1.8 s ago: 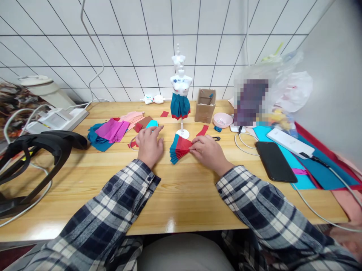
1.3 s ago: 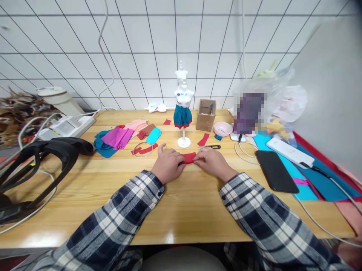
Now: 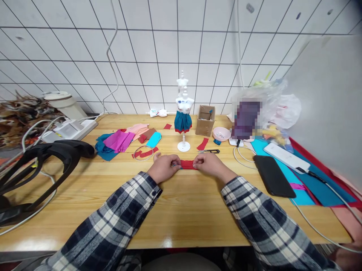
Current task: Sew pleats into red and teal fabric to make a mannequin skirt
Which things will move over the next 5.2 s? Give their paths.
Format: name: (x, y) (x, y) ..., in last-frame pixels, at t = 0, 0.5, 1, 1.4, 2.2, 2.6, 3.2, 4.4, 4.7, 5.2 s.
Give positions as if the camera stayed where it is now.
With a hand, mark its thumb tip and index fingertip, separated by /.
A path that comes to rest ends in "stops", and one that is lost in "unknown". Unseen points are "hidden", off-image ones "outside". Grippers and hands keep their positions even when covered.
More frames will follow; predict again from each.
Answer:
left hand: (180, 166)/(180, 165) (182, 168)/(187, 169) (183, 167)/(185, 170) (183, 166)/(186, 169) (187, 167)/(186, 165) (184, 165)/(184, 165) (183, 166)/(184, 167) (179, 167)/(182, 171) (177, 168)/(181, 173) (180, 168)/(182, 169)
right hand: (194, 166)/(194, 167) (196, 165)/(195, 167) (198, 166)/(200, 163) (194, 169)/(193, 168) (194, 164)/(194, 165) (193, 164)/(190, 162) (191, 166)/(189, 163) (196, 166)/(194, 169) (200, 167)/(195, 171) (201, 164)/(192, 157)

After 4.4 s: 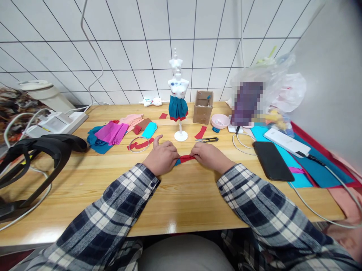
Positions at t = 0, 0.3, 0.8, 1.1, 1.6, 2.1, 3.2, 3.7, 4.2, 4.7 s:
thin white tape ring: (139, 144) (139, 144) (139, 144) (139, 144) (139, 144) (139, 144) (139, 144) (140, 141) (169, 140) (173, 148)
left hand: (176, 157)/(179, 161) (174, 158)/(179, 163) (177, 158)/(180, 159) (178, 155)/(180, 157) (182, 157)/(181, 155) (180, 159)/(182, 159) (178, 156)/(179, 151) (143, 145)/(139, 147) (173, 148)/(171, 147) (180, 158)/(180, 158)
right hand: (193, 155)/(192, 158) (197, 156)/(193, 160) (199, 153)/(189, 147) (191, 159)/(189, 152) (193, 152)/(190, 153) (195, 158)/(188, 154) (193, 155)/(190, 153) (198, 145)/(194, 141) (189, 149)/(187, 142) (182, 154)/(182, 148)

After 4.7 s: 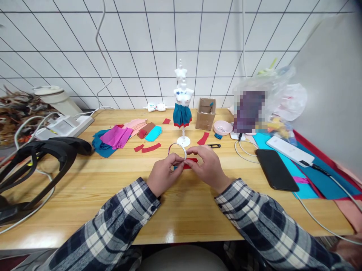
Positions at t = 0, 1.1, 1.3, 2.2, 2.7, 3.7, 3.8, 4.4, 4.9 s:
thin white tape ring: (177, 154) (178, 156) (178, 157) (179, 158) (178, 160) (146, 142) (147, 144) (152, 147) (152, 147)
left hand: (184, 164)/(183, 163) (184, 165)/(187, 160) (183, 165)/(187, 159) (185, 163)/(184, 165) (182, 164)/(184, 163) (155, 147)/(153, 148) (156, 148)/(154, 149) (184, 159)/(182, 165) (184, 162)/(182, 168)
right hand: (185, 160)/(186, 154) (187, 160)/(187, 156) (187, 159)/(188, 156) (188, 160)/(186, 161) (188, 161)/(187, 162) (193, 153)/(193, 154) (193, 153)/(193, 154) (186, 160)/(186, 161) (184, 160)/(185, 157)

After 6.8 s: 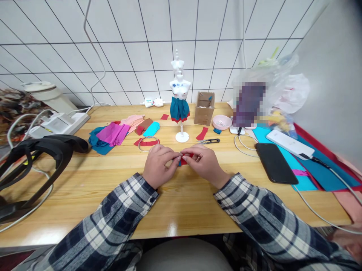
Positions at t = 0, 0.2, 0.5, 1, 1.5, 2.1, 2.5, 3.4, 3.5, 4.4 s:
left hand: (179, 158)/(182, 157) (180, 159)/(181, 159) (179, 157)/(178, 161) (177, 157)/(176, 162) (180, 158)/(180, 163) (181, 159)/(179, 164) stops
right hand: (184, 157)/(181, 153) (183, 157)/(180, 157) (183, 159)/(178, 160) (182, 161)/(176, 160) (183, 159)/(180, 159) (183, 160)/(182, 161) (184, 159)/(183, 161) (185, 160)/(185, 161) (184, 160)/(184, 158) (183, 163)/(185, 163)

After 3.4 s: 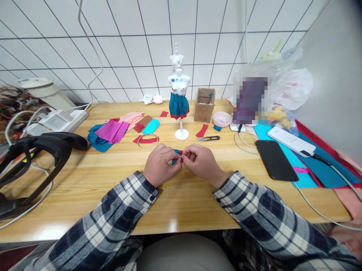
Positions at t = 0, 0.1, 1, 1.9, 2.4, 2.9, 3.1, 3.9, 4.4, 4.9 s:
left hand: (180, 158)/(178, 163) (180, 158)/(177, 163) (180, 159)/(178, 163) (181, 158)/(183, 160) (176, 153)/(179, 155) (177, 155)/(180, 155) (178, 158)/(182, 158) (179, 158)/(181, 159) (177, 152)/(179, 149) (189, 156)/(187, 150)
right hand: (185, 158)/(184, 158) (184, 157)/(183, 156) (183, 160)/(184, 160) (197, 133)/(198, 131) (209, 99)/(203, 95) (197, 141)/(192, 139) (183, 154)/(179, 151) (182, 156)/(182, 156) (190, 149)/(189, 150) (197, 155)/(196, 156)

